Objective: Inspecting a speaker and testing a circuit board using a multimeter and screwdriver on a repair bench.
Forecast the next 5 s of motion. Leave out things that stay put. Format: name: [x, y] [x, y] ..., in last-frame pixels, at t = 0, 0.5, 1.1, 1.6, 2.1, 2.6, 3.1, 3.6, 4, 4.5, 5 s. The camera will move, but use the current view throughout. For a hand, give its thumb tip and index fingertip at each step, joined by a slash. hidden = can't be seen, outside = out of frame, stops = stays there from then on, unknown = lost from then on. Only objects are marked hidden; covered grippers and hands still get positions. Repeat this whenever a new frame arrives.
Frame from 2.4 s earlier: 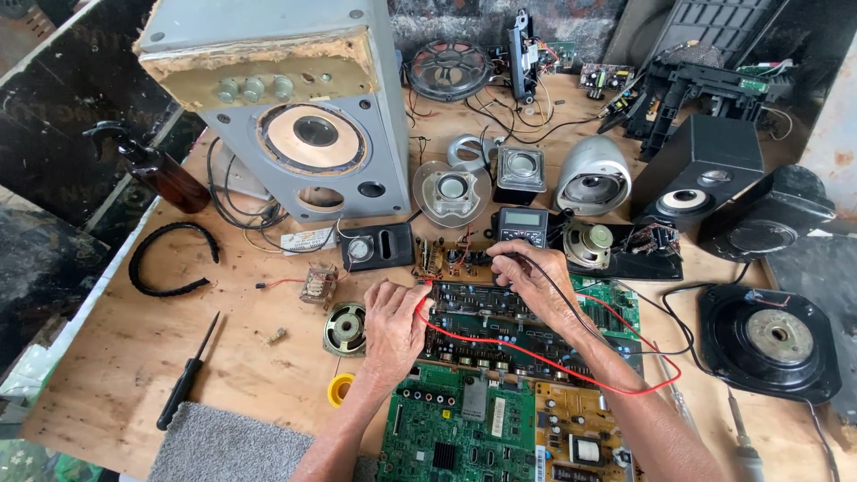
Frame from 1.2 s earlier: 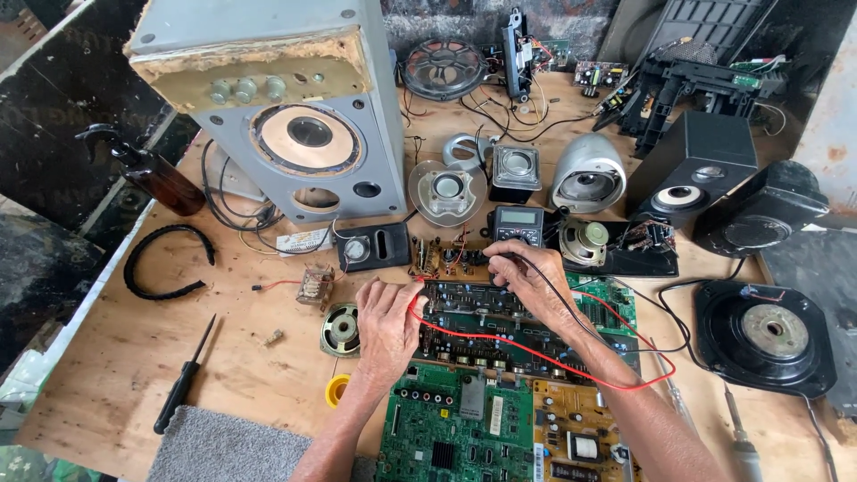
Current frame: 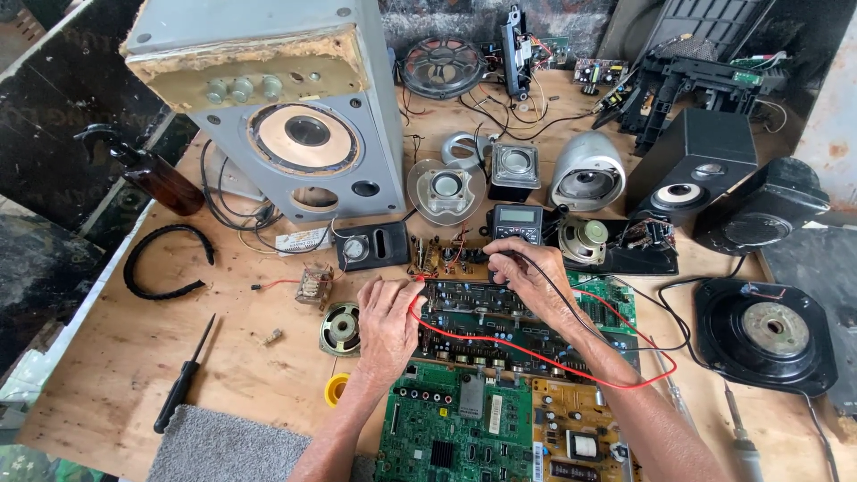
black multimeter probe: [498, 252] [499, 252] [498, 251] [493, 253] [465, 268] [459, 270] [464, 267] [469, 263] [519, 235] [485, 238] [486, 236]
right hand: [495, 257]/[486, 252] [495, 256]/[486, 252] [494, 256]/[486, 253] [493, 257]/[481, 253] [466, 275]/[455, 269] [458, 274]/[446, 271] [463, 271]/[453, 265] [466, 267]/[457, 266] [514, 235]/[504, 231] [480, 239]/[476, 232] [485, 237]/[478, 231]

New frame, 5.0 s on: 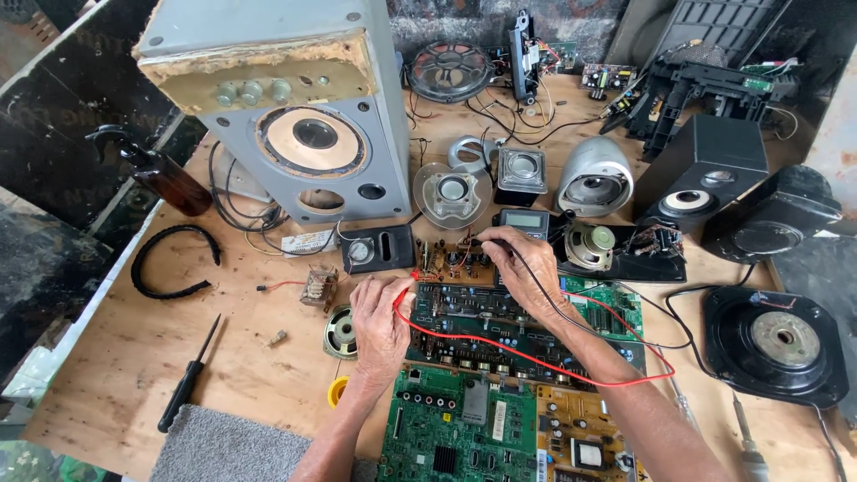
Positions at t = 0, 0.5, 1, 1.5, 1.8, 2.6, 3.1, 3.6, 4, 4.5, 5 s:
black multimeter probe: [490, 240] [510, 251] [459, 262] stops
right hand: [489, 241]/[482, 235] [497, 249]/[492, 254] [447, 261]/[442, 259] stops

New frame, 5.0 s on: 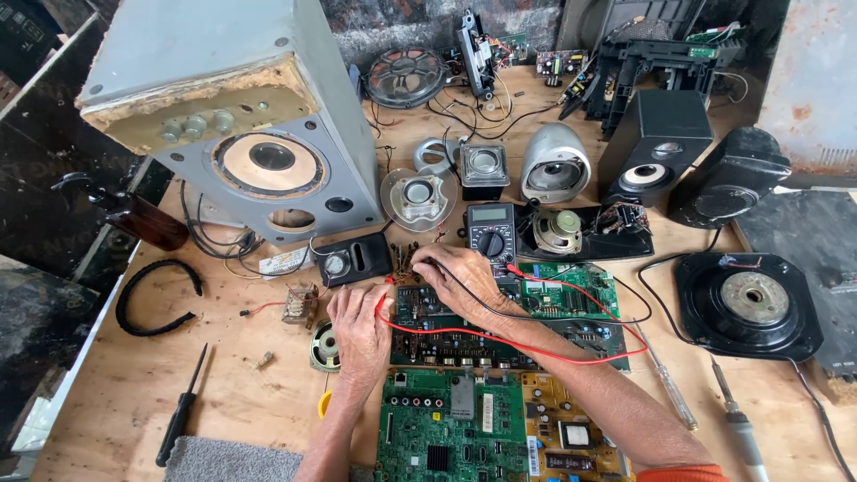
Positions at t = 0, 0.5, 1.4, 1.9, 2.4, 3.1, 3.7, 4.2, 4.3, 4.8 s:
red multimeter probe: [386, 288] [379, 286] [367, 285] [370, 286] [380, 290] [386, 297] [394, 294] stops
black multimeter probe: [426, 260] [447, 230] [401, 261] [402, 271] [398, 270] [401, 271] [407, 266] stops
left hand: [389, 298]/[387, 288] [380, 299]/[379, 288] [370, 301]/[368, 287] [372, 300]/[372, 287] [382, 300]/[381, 289] [388, 303]/[389, 297] [402, 309]/[399, 301] [402, 309]/[399, 299] [401, 309]/[399, 298] [396, 306]/[394, 297]
right hand: [414, 264]/[411, 263] [430, 231]/[434, 252] [404, 269]/[405, 272] [408, 274]/[406, 268] [407, 268]/[406, 271] [398, 276]/[414, 272] [414, 274]/[417, 277] [415, 269]/[417, 280] [416, 269]/[414, 278] [412, 262]/[413, 278]

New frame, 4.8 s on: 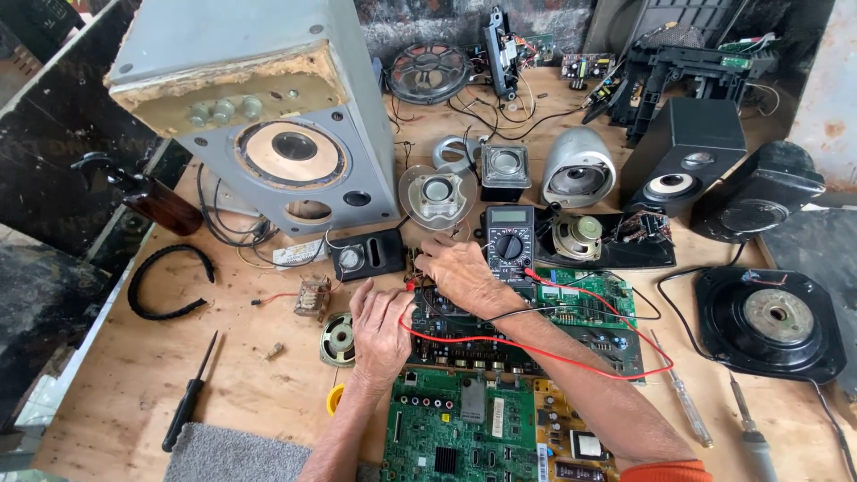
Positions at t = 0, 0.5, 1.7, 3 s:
left hand: [413, 305]/[412, 295] [406, 300]/[407, 293] [399, 299]/[400, 296] [408, 285]/[401, 281]

